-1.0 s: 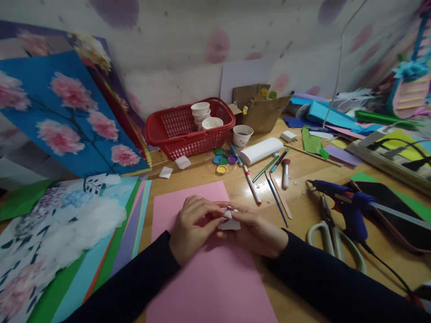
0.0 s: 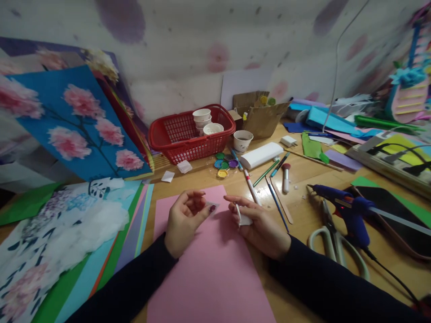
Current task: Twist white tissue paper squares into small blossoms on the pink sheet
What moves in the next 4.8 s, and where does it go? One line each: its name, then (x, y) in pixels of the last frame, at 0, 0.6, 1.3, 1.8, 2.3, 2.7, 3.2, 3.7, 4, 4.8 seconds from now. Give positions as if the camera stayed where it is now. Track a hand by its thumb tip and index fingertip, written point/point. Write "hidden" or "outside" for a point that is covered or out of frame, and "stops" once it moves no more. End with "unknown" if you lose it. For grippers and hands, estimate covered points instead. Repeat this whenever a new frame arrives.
stack of white tissue squares: (243, 218) (239, 221) (244, 216) (244, 215) (242, 220) (244, 218) (243, 218) (246, 214) (243, 223) (242, 227)
white tissue square: hidden hidden hidden hidden hidden hidden (221, 212) (208, 229) stops
white tissue square: (213, 207) (220, 222) (222, 216) (222, 214) (219, 214) (220, 212) (207, 199) (207, 198) (220, 211) (221, 228)
left hand: (214, 207)/(204, 198) (227, 228)/(216, 218) (221, 219)/(223, 218) (225, 222)/(223, 220) (218, 217)/(219, 219) (218, 217)/(218, 209) (202, 198)/(195, 194) (210, 205)/(203, 193) (224, 221)/(218, 212) (224, 231)/(215, 232)
right hand: (232, 208)/(228, 199) (221, 220)/(225, 225) (225, 212)/(223, 214) (225, 211)/(225, 211) (223, 215)/(223, 221) (224, 214)/(227, 221) (225, 214)/(228, 221) (227, 210)/(231, 210) (222, 218)/(229, 225) (221, 226)/(223, 228)

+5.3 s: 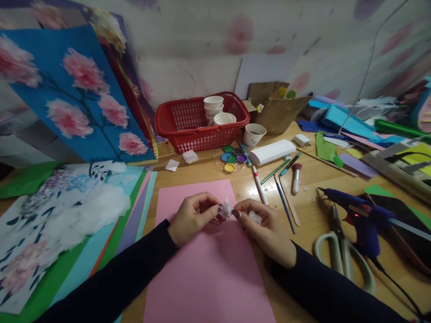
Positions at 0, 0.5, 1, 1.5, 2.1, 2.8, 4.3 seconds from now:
stack of white tissue squares: (255, 217) (255, 218) (255, 218) (255, 218) (250, 225) (253, 227) hidden
white tissue square: (226, 209) (209, 200) hidden hidden (203, 205) stops
white tissue square: hidden (236, 200) (233, 207) (226, 210) (225, 220) (228, 223) (229, 226)
left hand: (228, 208)/(222, 209) (207, 197)/(203, 199) (228, 209)/(234, 209) (228, 211)/(221, 212) (226, 225)/(216, 228) (224, 229)/(222, 233) (230, 230)/(227, 235)
right hand: (235, 211)/(234, 217) (244, 201)/(246, 205) (237, 205)/(235, 210) (232, 211)/(231, 212) (225, 227)/(229, 224) (231, 221)/(227, 229) (232, 223)/(233, 235)

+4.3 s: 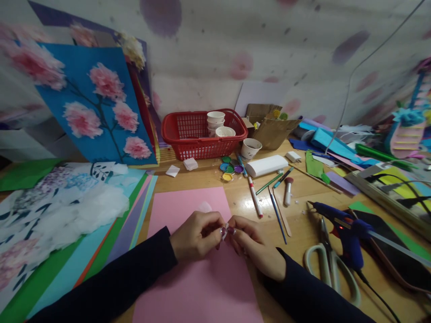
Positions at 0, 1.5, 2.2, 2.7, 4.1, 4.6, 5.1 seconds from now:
stack of white tissue squares: hidden hidden hidden (247, 217) (249, 226) stops
white tissue square: (225, 231) (224, 211) (225, 224) hidden hidden hidden hidden
left hand: (226, 234)/(223, 240) (214, 204)/(207, 221) (198, 189)/(190, 199) (203, 201)/(207, 204) (225, 227)/(219, 216) (231, 233)/(224, 223) (230, 229)/(227, 221)
right hand: (228, 228)/(228, 240) (236, 216)/(231, 224) (236, 211)/(236, 223) (252, 197)/(240, 201) (230, 221)/(231, 226) (229, 223)/(234, 231) (230, 220)/(231, 225)

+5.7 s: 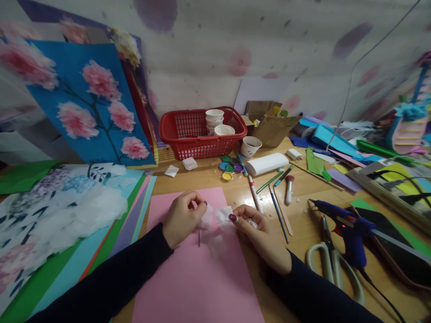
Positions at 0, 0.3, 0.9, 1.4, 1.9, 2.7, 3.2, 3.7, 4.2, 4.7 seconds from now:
white tissue square: (224, 215) (225, 213) (225, 220) (212, 199) (216, 208) hidden hidden hidden hidden hidden
left hand: (204, 203)/(204, 206) (216, 210)/(224, 206) (219, 216)/(222, 218) (206, 199)/(207, 198) (215, 209)/(214, 203) (201, 199)/(203, 194) (206, 240)/(209, 226) (207, 238)/(205, 240) (203, 228)/(209, 225) (212, 238)/(209, 240)
right hand: (230, 214)/(232, 222) (230, 215)/(231, 221) (229, 217)/(229, 222) (231, 216)/(234, 224) (227, 220)/(232, 221) (233, 228)/(236, 229) (228, 209)/(229, 212) (228, 203)/(227, 201) (228, 200)/(228, 200) (224, 202)/(225, 197)

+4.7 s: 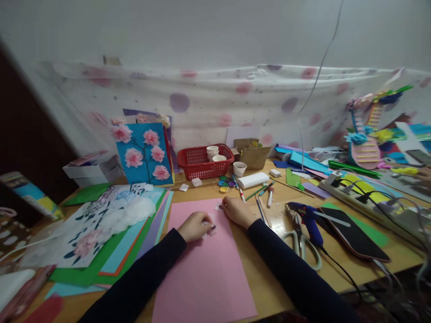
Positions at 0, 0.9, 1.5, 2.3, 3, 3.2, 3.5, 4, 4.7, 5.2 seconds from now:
white tissue square: hidden hidden hidden hidden hidden hidden hidden (213, 210) (207, 202) (210, 206)
left hand: (212, 226)/(211, 228) (210, 203)/(213, 211) (131, 186)/(130, 193) (220, 213)/(215, 208) (216, 214)/(213, 213) (215, 214)/(214, 209) (215, 213)/(213, 213) (211, 205)/(209, 206) (206, 196)/(205, 199) (212, 204)/(205, 209)
right hand: (221, 205)/(222, 203) (211, 214)/(210, 214) (215, 202)/(212, 208) (227, 192)/(210, 204) (224, 195)/(210, 200) (224, 195)/(210, 200) (224, 196)/(212, 202) (219, 204)/(214, 204) (219, 208)/(219, 204) (216, 207)/(216, 214)

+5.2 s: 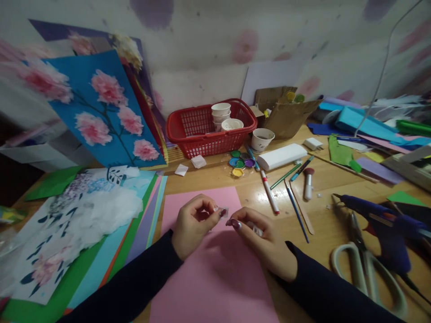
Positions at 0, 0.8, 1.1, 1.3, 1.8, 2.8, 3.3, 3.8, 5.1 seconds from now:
stack of white tissue squares: (256, 230) (251, 232) (246, 231) (250, 231) (255, 225) hidden hidden hidden (248, 224)
white tissue square: (222, 213) (224, 219) (224, 225) (224, 223) (228, 213) (243, 195) (231, 205) (234, 200) (227, 211)
white tissue square: hidden hidden hidden hidden hidden (217, 205) (221, 213) (224, 207) hidden
left hand: (225, 210)/(213, 216) (237, 232)/(217, 217) (240, 241)/(219, 219) (237, 233)/(219, 218) (223, 213)/(224, 213) (222, 208)/(208, 210) (231, 222)/(209, 220) (219, 203)/(215, 212) (225, 215)/(228, 208)
right hand: (233, 222)/(232, 228) (232, 225)/(228, 236) (225, 227)/(227, 236) (227, 225)/(229, 236) (233, 214)/(230, 221) (246, 201)/(247, 203) (237, 210)/(236, 215) (240, 206)/(238, 210) (229, 219)/(221, 219)

